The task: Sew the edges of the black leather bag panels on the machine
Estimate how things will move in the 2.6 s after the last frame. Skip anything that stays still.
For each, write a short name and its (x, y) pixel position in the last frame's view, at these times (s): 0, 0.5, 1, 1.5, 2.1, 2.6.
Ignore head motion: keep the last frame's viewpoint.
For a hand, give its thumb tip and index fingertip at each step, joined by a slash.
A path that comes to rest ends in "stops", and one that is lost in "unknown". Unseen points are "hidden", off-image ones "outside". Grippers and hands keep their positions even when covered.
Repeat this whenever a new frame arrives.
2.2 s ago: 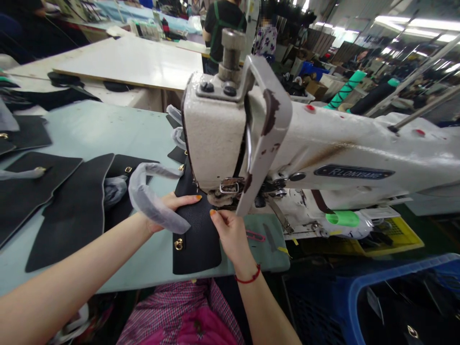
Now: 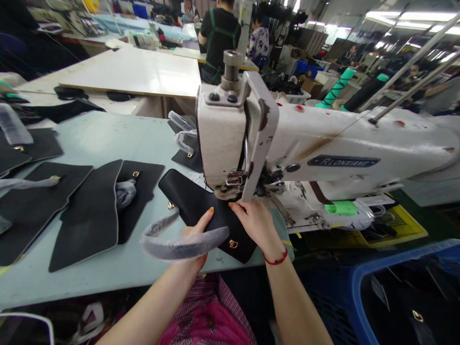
black leather bag panel with wrapped handle: (206, 217) (206, 211) (207, 206) (203, 207) (202, 209) (198, 211)
left hand: (213, 210)/(209, 206) (212, 207)/(208, 205) (208, 200)/(209, 190) (205, 180)/(206, 177) (206, 229)/(216, 222) (211, 228)/(206, 247)
right hand: (232, 204)/(234, 212) (233, 202)/(232, 210) (226, 203)/(232, 220) (222, 213)/(223, 228) (224, 229)/(212, 232) (225, 232)/(219, 243)

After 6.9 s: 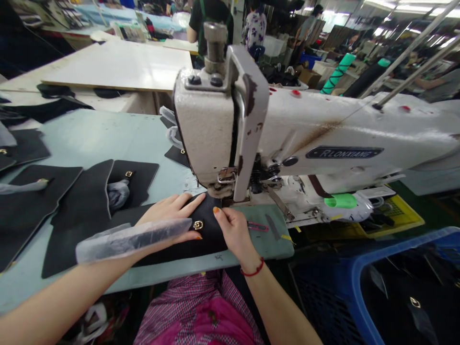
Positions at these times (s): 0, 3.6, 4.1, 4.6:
black leather bag panel with wrapped handle: (169, 233) hidden (149, 210) hidden
right hand: (216, 209)/(227, 225) (219, 213)/(213, 229) (209, 240)/(205, 256) (209, 241)/(207, 258)

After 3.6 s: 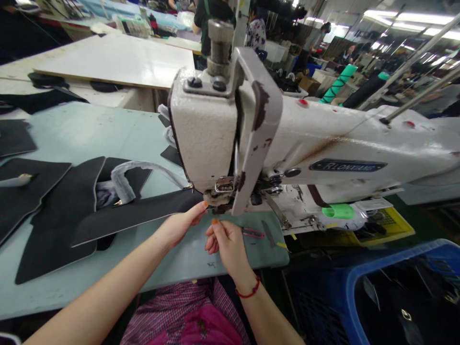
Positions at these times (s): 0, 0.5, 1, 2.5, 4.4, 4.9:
black leather bag panel with wrapped handle: hidden (139, 214) hidden (186, 280) (199, 273) (181, 282)
right hand: (214, 219)/(207, 235) (202, 246)/(197, 263) (202, 248)/(199, 265) (208, 212)/(216, 230) outside outside

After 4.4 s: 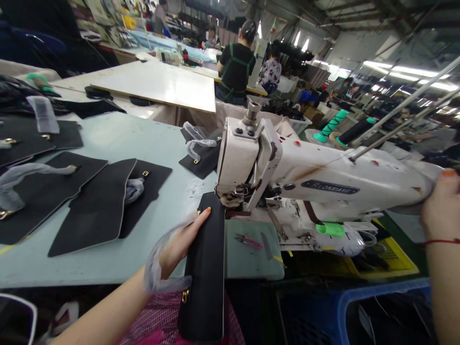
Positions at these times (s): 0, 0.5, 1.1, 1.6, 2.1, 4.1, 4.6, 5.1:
black leather bag panel with wrapped handle: (205, 266) (190, 272) (168, 279) (147, 293) (150, 288) (178, 187) stops
black leather bag panel with wrapped handle: (97, 206) (97, 206) (97, 206) (97, 206) (97, 206) (195, 257) (165, 228) (201, 192)
right hand: (447, 170)/(444, 185) outside/(449, 194) (183, 262)/(181, 258) unknown

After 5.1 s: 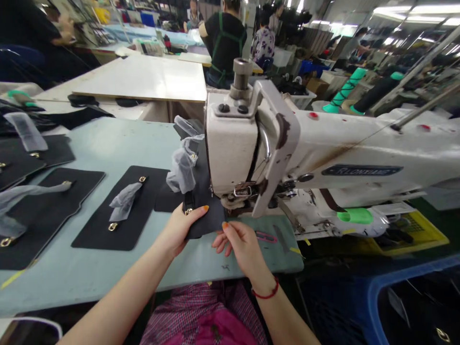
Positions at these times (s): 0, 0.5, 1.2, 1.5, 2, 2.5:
black leather bag panel with wrapped handle: (203, 192) (206, 204) (203, 203) (204, 204) (203, 199) (199, 199)
left hand: (209, 208)/(205, 204) (213, 198)/(212, 194) (211, 203)/(211, 208) (213, 203)/(213, 202) unknown
right hand: (224, 223)/(216, 239) (228, 211)/(218, 225) (227, 212)/(220, 225) (223, 213)/(216, 229) (223, 209)/(212, 225) (219, 207)/(209, 222)

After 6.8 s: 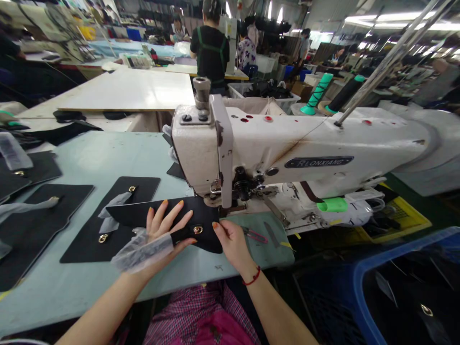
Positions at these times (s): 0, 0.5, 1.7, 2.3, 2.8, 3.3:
black leather bag panel with wrapped handle: (169, 220) (168, 223) (173, 228) (174, 228) (169, 224) (174, 220)
left hand: (192, 232)/(192, 211) (191, 234)/(193, 226) (190, 221)/(190, 210) (190, 221)/(190, 209) (195, 225)/(193, 212) (192, 216)/(194, 208)
right hand: (215, 224)/(221, 237) (215, 222)/(224, 237) (214, 233)/(211, 241) (213, 232)/(214, 245) (215, 233)/(216, 246) (215, 225)/(216, 239)

